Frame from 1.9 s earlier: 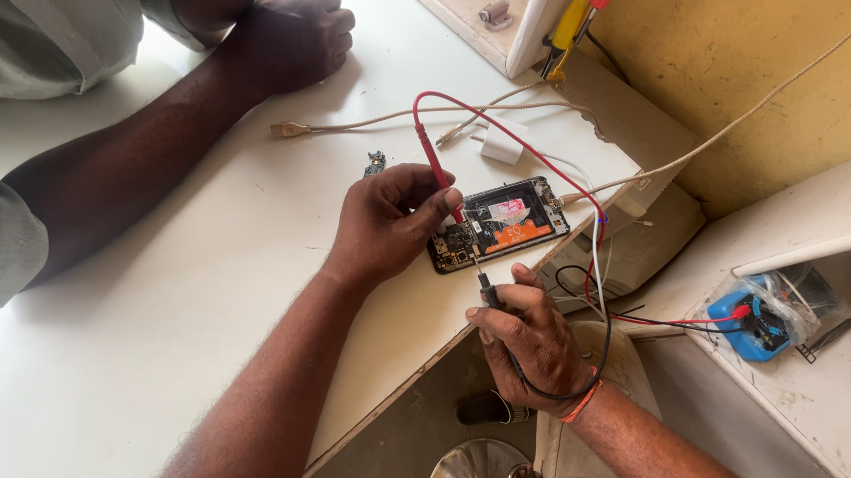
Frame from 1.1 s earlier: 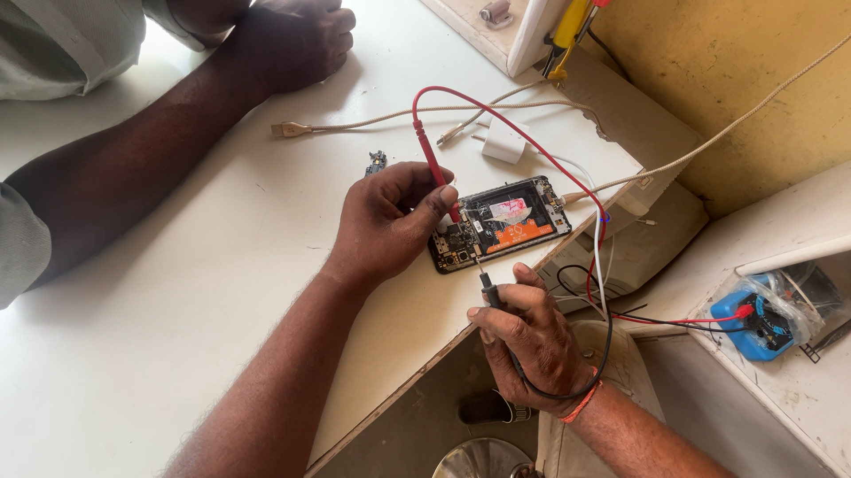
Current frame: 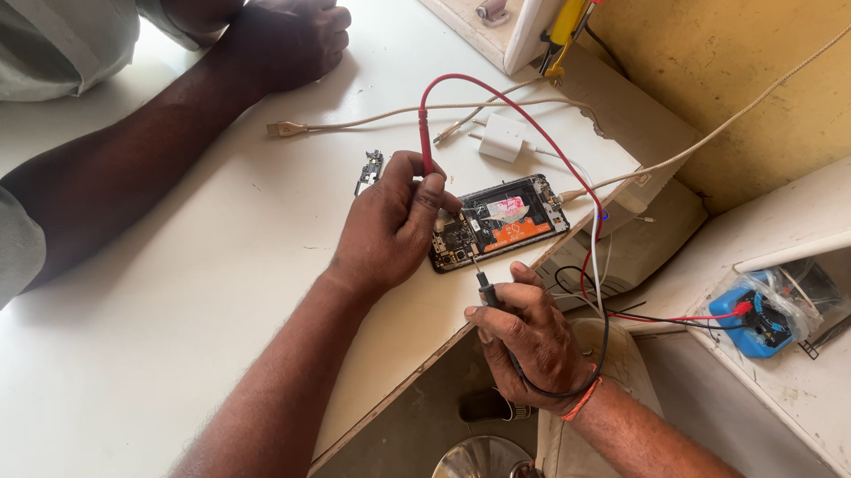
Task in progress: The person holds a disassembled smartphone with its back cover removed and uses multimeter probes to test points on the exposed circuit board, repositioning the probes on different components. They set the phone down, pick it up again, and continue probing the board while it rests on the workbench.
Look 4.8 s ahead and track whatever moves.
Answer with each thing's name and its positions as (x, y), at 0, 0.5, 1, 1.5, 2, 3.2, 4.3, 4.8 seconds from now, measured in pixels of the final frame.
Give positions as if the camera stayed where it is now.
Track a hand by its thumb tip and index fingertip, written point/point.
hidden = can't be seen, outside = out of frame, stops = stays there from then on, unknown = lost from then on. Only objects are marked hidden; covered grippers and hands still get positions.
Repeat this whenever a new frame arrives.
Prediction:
red multimeter probe: (428, 162) (446, 165) (458, 166) (467, 175) (426, 157) (421, 147) (395, 137) (399, 140)
black multimeter probe: (495, 307) (495, 306) (494, 304) (495, 305) (496, 306) (476, 216) (490, 311) (492, 310)
left hand: (437, 179)/(434, 179) (449, 191)/(436, 187) (454, 192)/(441, 197) (459, 201)/(449, 200) (432, 169)/(427, 176) (423, 159)/(426, 158) (394, 149)/(413, 144) (398, 153)/(413, 152)
right hand: (485, 326)/(472, 313) (486, 326)/(472, 313) (482, 325)/(471, 310) (482, 327)/(471, 312) (484, 327)/(471, 310) (486, 229)/(467, 224) (488, 337)/(469, 323) (488, 335)/(470, 324)

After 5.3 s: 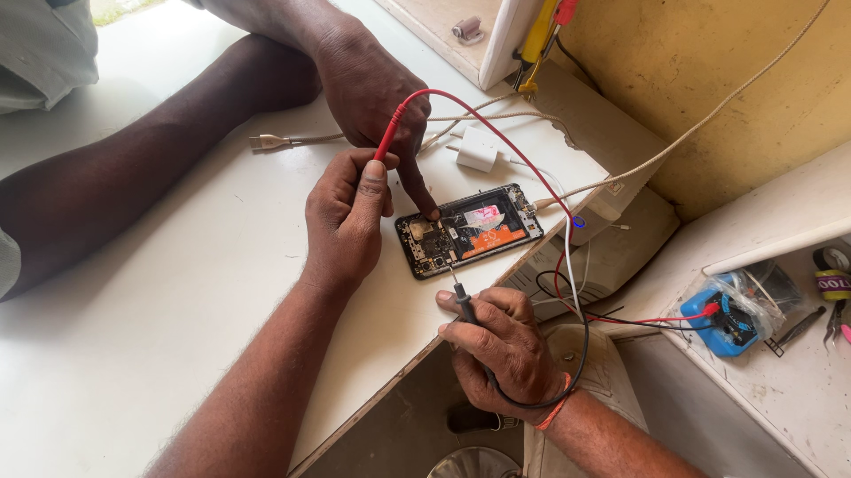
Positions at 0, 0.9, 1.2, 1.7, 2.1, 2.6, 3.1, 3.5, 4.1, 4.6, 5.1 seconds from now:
red multimeter probe: (380, 154) (381, 155) (381, 156) (381, 158) (380, 159) (380, 160) (383, 161) (384, 165) (409, 168) (405, 176) (400, 171)
left hand: (378, 164)/(393, 166) (378, 166)/(393, 170) (379, 166)/(394, 168) (379, 167)/(394, 170) (378, 169)/(393, 169) (379, 170)/(394, 170) (382, 171)/(395, 172) (382, 179)/(395, 173) (416, 187)/(415, 166) (424, 200)/(416, 192) (418, 190)/(410, 181)

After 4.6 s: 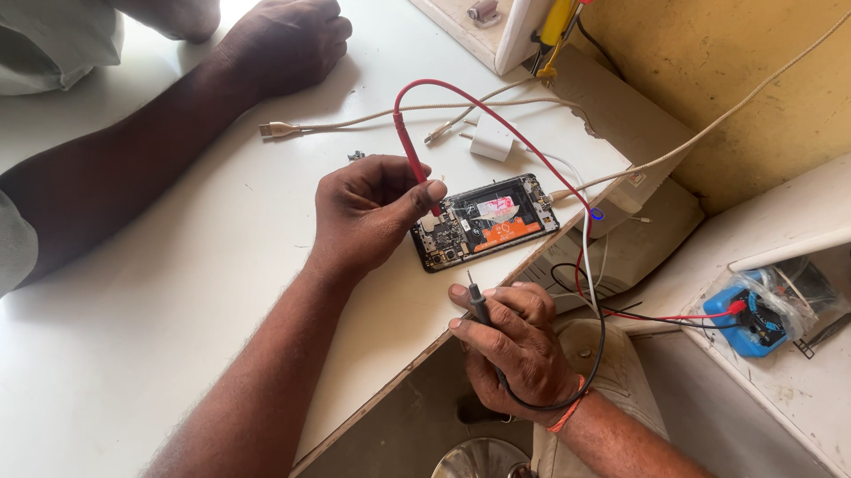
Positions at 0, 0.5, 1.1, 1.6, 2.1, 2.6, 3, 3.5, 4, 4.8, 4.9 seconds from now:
red multimeter probe: (415, 163) (410, 157) (402, 148) (405, 152) (409, 154) (411, 155) (414, 158) (502, 137) (526, 146) (522, 153) (522, 153)
black multimeter probe: (484, 316) (483, 317) (482, 316) (481, 318) (484, 318) (483, 319) (485, 318) (582, 296) (599, 267) stops
left hand: (435, 189)/(427, 180) (428, 178)/(421, 168) (419, 168)/(412, 155) (422, 174)/(415, 163) (427, 175)/(420, 167) (429, 179)/(422, 171) (433, 181)/(423, 174) (519, 170)/(512, 157) (543, 169)/(531, 157) (537, 173)/(527, 166) (538, 173)/(528, 168)
right hand: (483, 338)/(457, 322) (483, 337)/(457, 324) (484, 334)/(456, 323) (484, 337)/(458, 324) (484, 337)/(458, 323) (483, 340)/(460, 325) (482, 340)/(460, 323) (555, 272)/(563, 222) (576, 246)/(584, 232) (573, 238)/(579, 231) (573, 237)/(578, 230)

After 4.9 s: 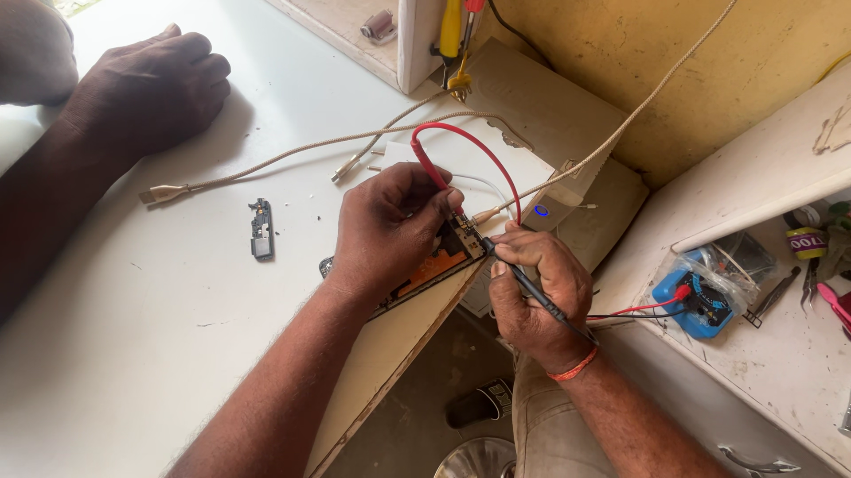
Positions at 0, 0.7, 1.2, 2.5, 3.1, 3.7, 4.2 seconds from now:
black multimeter probe: (529, 285) (530, 285) (529, 283) (529, 282) (529, 284) (535, 265) (535, 267)

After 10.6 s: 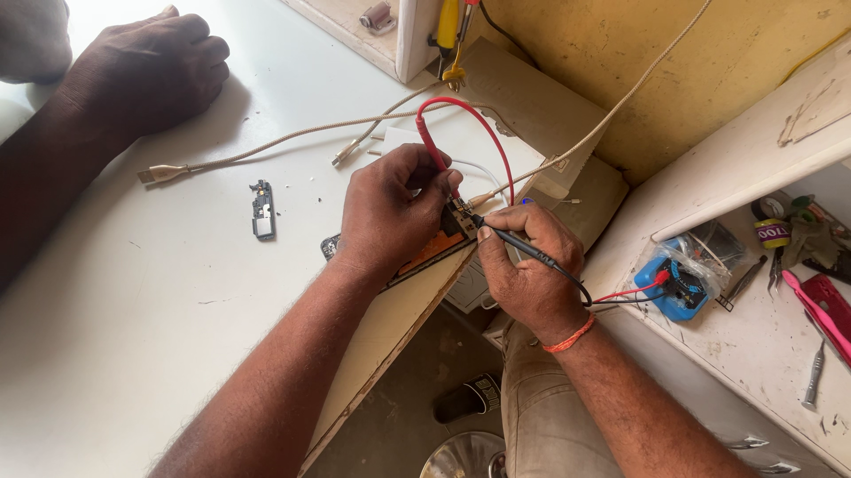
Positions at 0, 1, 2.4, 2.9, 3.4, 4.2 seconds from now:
red multimeter probe: (437, 157) (438, 153) (401, 121) (289, 184) (311, 172) (335, 181)
black multimeter probe: (524, 246) (527, 244) (444, 292) (442, 291) (456, 299) (428, 327)
left hand: (455, 177)/(443, 172) (457, 174)/(443, 170) (420, 138)/(413, 122) (315, 194)/(310, 183) (335, 186)/(330, 177) (354, 193)/(347, 191)
right hand: (486, 228)/(497, 224) (487, 226)/(497, 221) (439, 302)/(423, 285) (427, 310)/(418, 294) (435, 307)/(428, 294) (408, 348)/(402, 320)

